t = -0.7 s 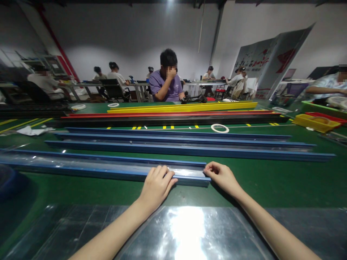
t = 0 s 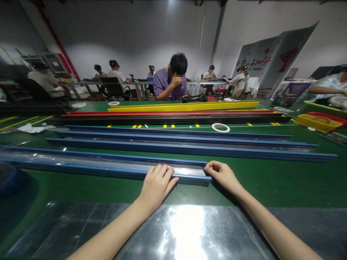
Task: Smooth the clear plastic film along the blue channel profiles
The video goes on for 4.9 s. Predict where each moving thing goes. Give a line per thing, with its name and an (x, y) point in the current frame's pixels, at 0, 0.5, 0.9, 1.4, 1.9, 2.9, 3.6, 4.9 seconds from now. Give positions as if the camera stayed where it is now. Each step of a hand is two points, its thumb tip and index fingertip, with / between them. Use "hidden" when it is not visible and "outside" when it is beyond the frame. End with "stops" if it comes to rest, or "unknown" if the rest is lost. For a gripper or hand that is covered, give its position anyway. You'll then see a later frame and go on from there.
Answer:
left hand: (177, 178)/(173, 174) (177, 177)/(170, 176) (177, 177)/(170, 177) (177, 177)/(169, 177) (177, 177)/(169, 177) (177, 178)/(171, 176) (176, 177)/(168, 176) (176, 177)/(167, 177)

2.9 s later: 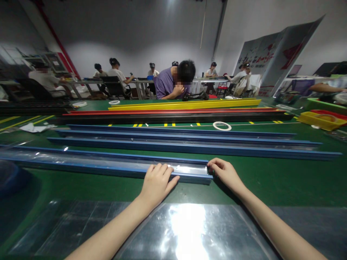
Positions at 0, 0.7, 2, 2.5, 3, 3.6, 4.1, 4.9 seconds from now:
blue channel profile: (106, 164) (106, 164) (105, 164) (99, 164) (93, 165) (95, 164) (109, 164) (118, 164)
clear plastic film strip: (112, 162) (111, 163) (111, 161) (105, 162) (100, 163) (102, 162) (115, 163) (123, 163)
right hand: (211, 165)/(208, 167) (213, 166)/(207, 170) (211, 163)/(212, 170) (197, 163)/(201, 173) (185, 163)/(188, 171) (194, 163)/(198, 171) (218, 165)/(224, 174) (218, 165)/(223, 174)

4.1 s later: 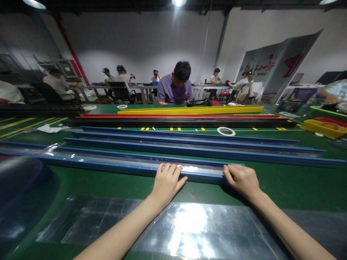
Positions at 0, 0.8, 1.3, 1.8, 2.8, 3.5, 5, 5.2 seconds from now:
blue channel profile: (123, 164) (131, 164) (131, 164) (131, 164) (130, 163) (131, 164) (125, 165) (124, 165)
clear plastic film strip: (128, 162) (136, 163) (136, 162) (136, 163) (135, 162) (136, 162) (131, 163) (129, 163)
right hand: (225, 168)/(230, 177) (225, 168)/(229, 177) (225, 168)/(230, 178) (224, 167)/(230, 178) (224, 168)/(230, 177) (224, 167)/(229, 177) (221, 167)/(226, 175) (208, 166)/(213, 173)

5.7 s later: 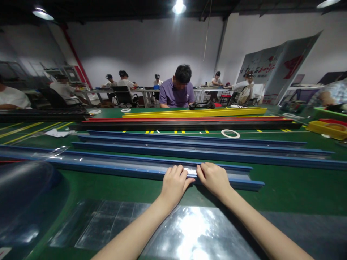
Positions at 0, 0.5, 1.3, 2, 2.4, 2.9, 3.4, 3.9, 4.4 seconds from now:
blue channel profile: (131, 168) (133, 168) (136, 168) (136, 171) (137, 170) (138, 169) (141, 169) (143, 169) (145, 170)
clear plastic film strip: (137, 167) (138, 166) (141, 166) (141, 168) (142, 167) (142, 165) (145, 166) (147, 166) (149, 168)
left hand: (193, 180)/(186, 177) (193, 179)/(187, 177) (185, 169)/(184, 174) (186, 177)/(193, 178) (184, 176)/(193, 175) (182, 173)/(190, 170) (180, 173)/(188, 170) (195, 184)/(203, 177) (196, 181)/(196, 171)
right hand: (199, 166)/(202, 174) (202, 168)/(207, 176) (217, 174)/(220, 181) (250, 170)/(236, 160) (252, 177)/(238, 167) (238, 185)/(231, 171) (256, 186)/(246, 179) stops

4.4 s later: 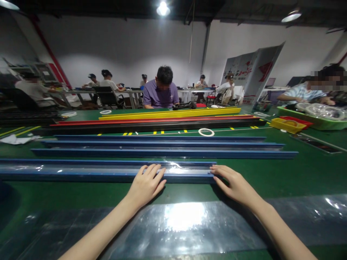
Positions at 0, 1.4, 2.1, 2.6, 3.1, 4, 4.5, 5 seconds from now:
blue channel profile: (108, 173) (116, 172) stops
clear plastic film strip: (114, 170) (121, 170) stops
left hand: (164, 179)/(166, 169) (172, 179)/(175, 175) (171, 178)/(172, 174) (170, 178)/(167, 177) (171, 178)/(167, 179) (170, 178)/(166, 180) (171, 177)/(167, 177) (171, 178)/(172, 175)
right hand: (216, 178)/(209, 173) (215, 177)/(210, 175) (215, 178)/(211, 176) (216, 177)/(217, 178) (216, 178)/(218, 180) (216, 178)/(216, 180) (220, 167)/(221, 171) (216, 168)/(217, 171)

